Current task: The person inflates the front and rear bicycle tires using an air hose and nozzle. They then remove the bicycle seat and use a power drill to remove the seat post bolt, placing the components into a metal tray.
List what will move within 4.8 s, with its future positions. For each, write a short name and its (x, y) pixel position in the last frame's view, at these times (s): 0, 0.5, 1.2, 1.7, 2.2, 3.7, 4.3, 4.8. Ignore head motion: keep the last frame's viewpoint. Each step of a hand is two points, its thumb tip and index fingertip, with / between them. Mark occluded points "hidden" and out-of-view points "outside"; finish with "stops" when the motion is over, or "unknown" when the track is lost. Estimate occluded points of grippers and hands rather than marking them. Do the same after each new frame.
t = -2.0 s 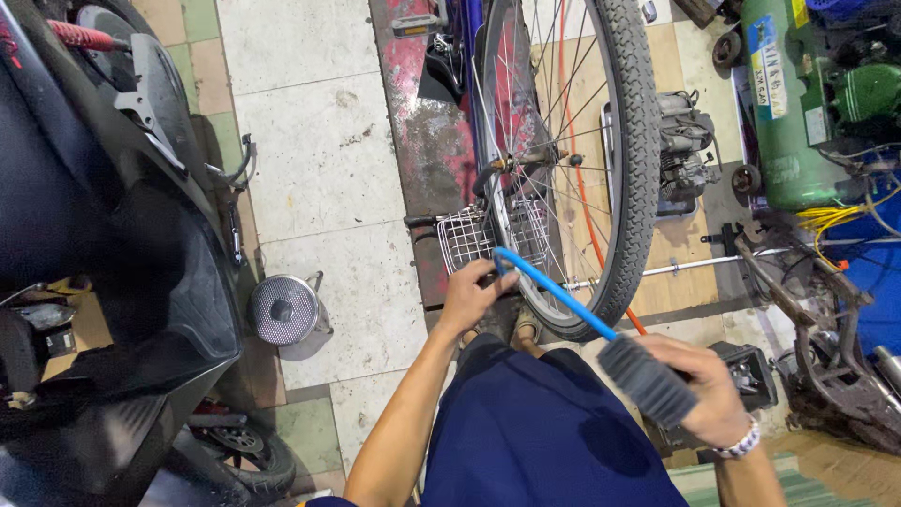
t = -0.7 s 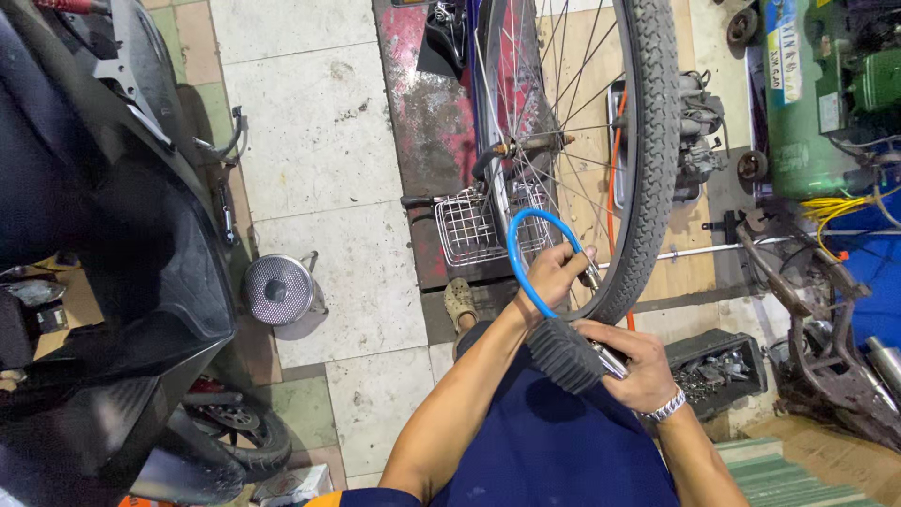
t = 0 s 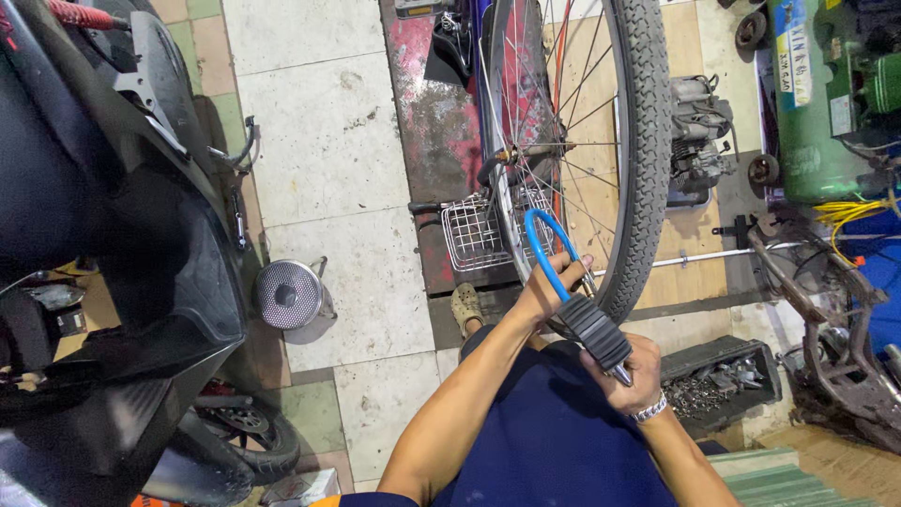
tire inflator with black gauge and blue hose: (594, 332) (583, 338) (560, 340) (553, 340) (547, 332) (772, 308) (666, 289) (666, 280)
orange air hose: (559, 141) (562, 174) (608, 218) outside (577, 138) (661, 153) (596, 149) outside
left hand: (591, 261)/(579, 283) (587, 257)/(579, 279) (586, 257)/(585, 272) (583, 257)/(580, 273) (582, 256)/(576, 272) (587, 276)/(597, 285) stops
right hand: (585, 353)/(593, 353) (589, 363)/(588, 336) (583, 366)/(578, 337) (582, 370)/(574, 336) (577, 366)/(575, 344) (681, 323)/(703, 307) (604, 298)/(645, 296) (606, 304)/(645, 299)

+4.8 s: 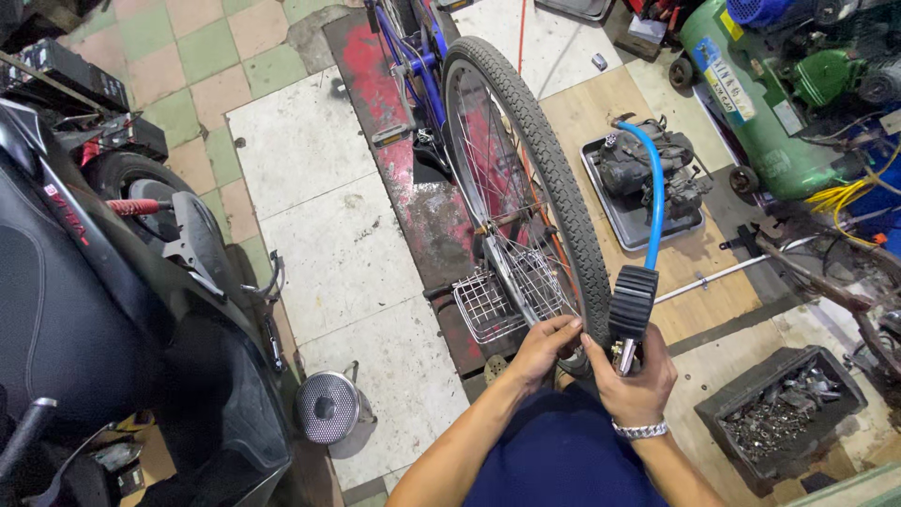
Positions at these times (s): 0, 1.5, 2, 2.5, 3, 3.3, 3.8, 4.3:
tire inflator with black gauge and blue hose: (632, 301) (789, 235) (744, 274) (738, 304) (729, 310) stops
orange air hose: (522, 35) (691, 131) (641, 169) (641, 193) (635, 191) (618, 187) (626, 184) (627, 194)
bicycle front wheel: (524, 208) (528, 207) (512, 215) (506, 212) (503, 211) (500, 209) (494, 211) (486, 214)
left hand: (577, 320)/(587, 330) (653, 372)/(645, 368) (558, 335)/(563, 330) (566, 333)/(570, 328) (571, 334)/(570, 323) (572, 336)/(573, 322) (567, 341)/(568, 327) (573, 336)/(572, 321)
right hand: (590, 335)/(621, 322) (742, 231)/(745, 251) (701, 265)/(700, 281) (694, 289)/(689, 309) (685, 292)/(681, 311) stops

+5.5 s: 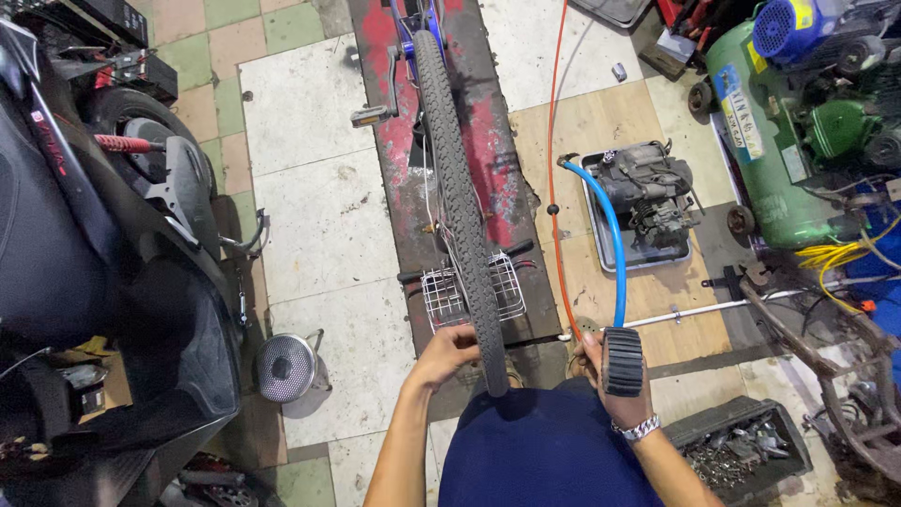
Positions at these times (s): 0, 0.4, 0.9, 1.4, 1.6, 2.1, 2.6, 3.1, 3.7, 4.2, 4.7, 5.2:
tire inflator with black gauge and blue hose: (622, 362) (621, 359) (638, 333) (684, 206) (701, 146) outside outside outside outside outside outside outside
orange air hose: (553, 214) (553, 216) (568, 191) (615, 45) outside outside outside outside outside outside outside outside
bicycle front wheel: (459, 211) (460, 218) (452, 226) (406, 262) (406, 262) (406, 262) hidden hidden hidden hidden hidden hidden
left hand: (488, 350)/(494, 340) (487, 352)/(489, 351) (454, 317)/(438, 303) (763, 178)/(690, 128) (790, 94)/(718, 66) outside outside outside outside outside outside outside
right hand: (586, 337)/(579, 354) (584, 333)/(578, 352) (604, 310)/(598, 328) (648, 249)/(640, 241) (666, 204)/(653, 184) (651, 46)/(658, 22) outside outside outside outside outside outside

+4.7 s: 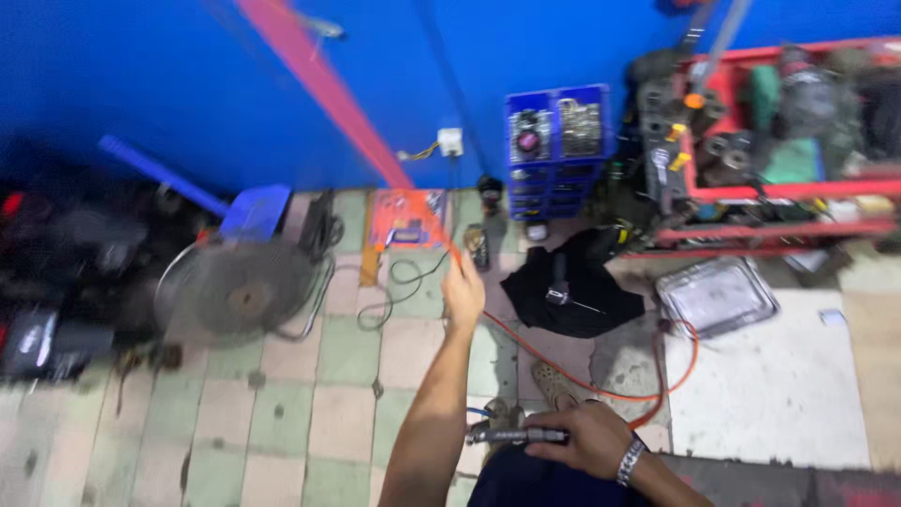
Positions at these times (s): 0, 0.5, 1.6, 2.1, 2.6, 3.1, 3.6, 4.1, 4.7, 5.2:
tire inflator with black gauge and blue hose: (500, 431) (458, 489) (485, 457) (432, 483) hidden hidden hidden hidden hidden hidden
orange air hose: (453, 253) (467, 329) (450, 267) (320, 211) hidden hidden hidden hidden hidden hidden
left hand: (464, 254)/(464, 255) (482, 315)/(482, 340) (522, 313)/(473, 261) (408, 303)/(393, 279) (584, 281)/(578, 264) (869, 494)/(870, 476) outside outside outside outside
right hand: (535, 453)/(530, 424) outside/(478, 477) (501, 451)/(508, 452) (386, 382)/(376, 354) (606, 441)/(607, 411) outside/(854, 497) outside outside outside outside

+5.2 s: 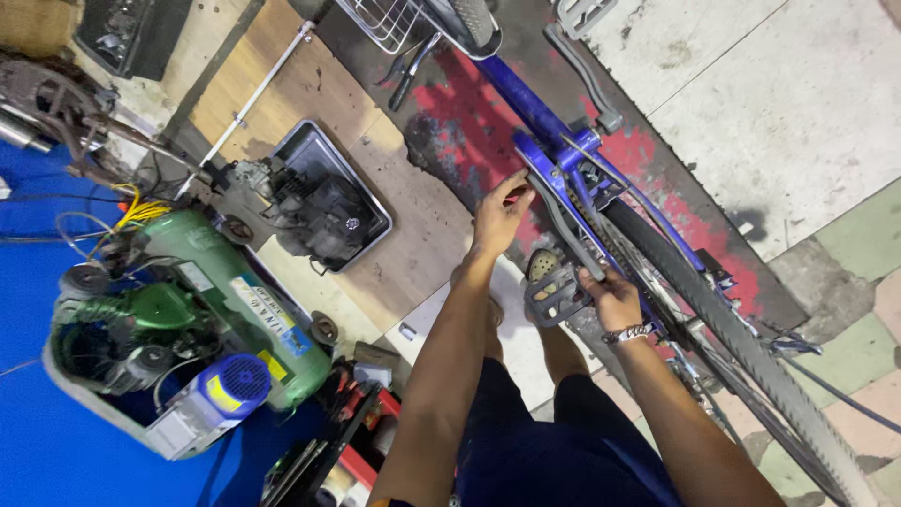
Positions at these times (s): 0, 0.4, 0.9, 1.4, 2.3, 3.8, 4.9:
left hand: (533, 194)/(526, 170) (535, 193)/(529, 170) (511, 184)/(522, 181) (544, 117)/(541, 120) (598, 116)/(604, 125) (602, 110)/(609, 129) (706, 88)/(675, 87)
right hand: (582, 274)/(581, 272) (585, 272)/(583, 271) (586, 273)/(592, 270) (622, 151)/(636, 143) (581, 140)/(604, 139) (601, 115)/(613, 131) (616, 131)/(640, 137)

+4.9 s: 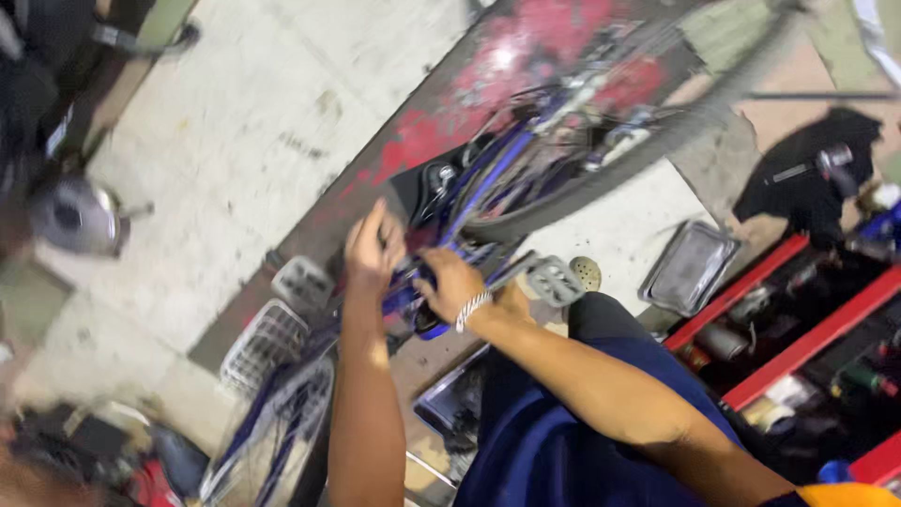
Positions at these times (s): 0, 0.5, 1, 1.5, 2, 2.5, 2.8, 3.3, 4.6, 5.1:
grey bicycle pedal and crank: (555, 280) (555, 280) (555, 280) (555, 280) (555, 280) (555, 280) (555, 280) (555, 280) (555, 280) (559, 317)
smaller shiny metal tray: (690, 268) (690, 268) (690, 268) (693, 274) (711, 262) (668, 252) (715, 288) (718, 295) (663, 255) (663, 255)
larger worn metal tray: hidden hidden hidden (767, 254) (767, 254) (767, 254) (767, 254) (727, 247) (585, 195) (585, 195)
small black crank cap: hidden hidden hidden (649, 273) (644, 266) (588, 250) (585, 233) (579, 205) stops
left hand: (381, 207)/(382, 235) (658, 312)/(659, 332) (650, 294)/(642, 295) (656, 275)/(649, 273) (648, 272)/(641, 266) (599, 251)/(599, 251) (676, 271)/(668, 266) (643, 246)/(637, 242) (548, 343)/(546, 338) (460, 342)/(463, 334)
right hand: (422, 281)/(424, 254) (651, 324)/(652, 322) (651, 308)/(653, 309) (655, 284)/(668, 278) (689, 289)/(694, 286) (631, 285)/(639, 277) (668, 304)/(681, 302) (669, 308)/(682, 308) (604, 302)/(591, 290) (566, 317)/(559, 308)

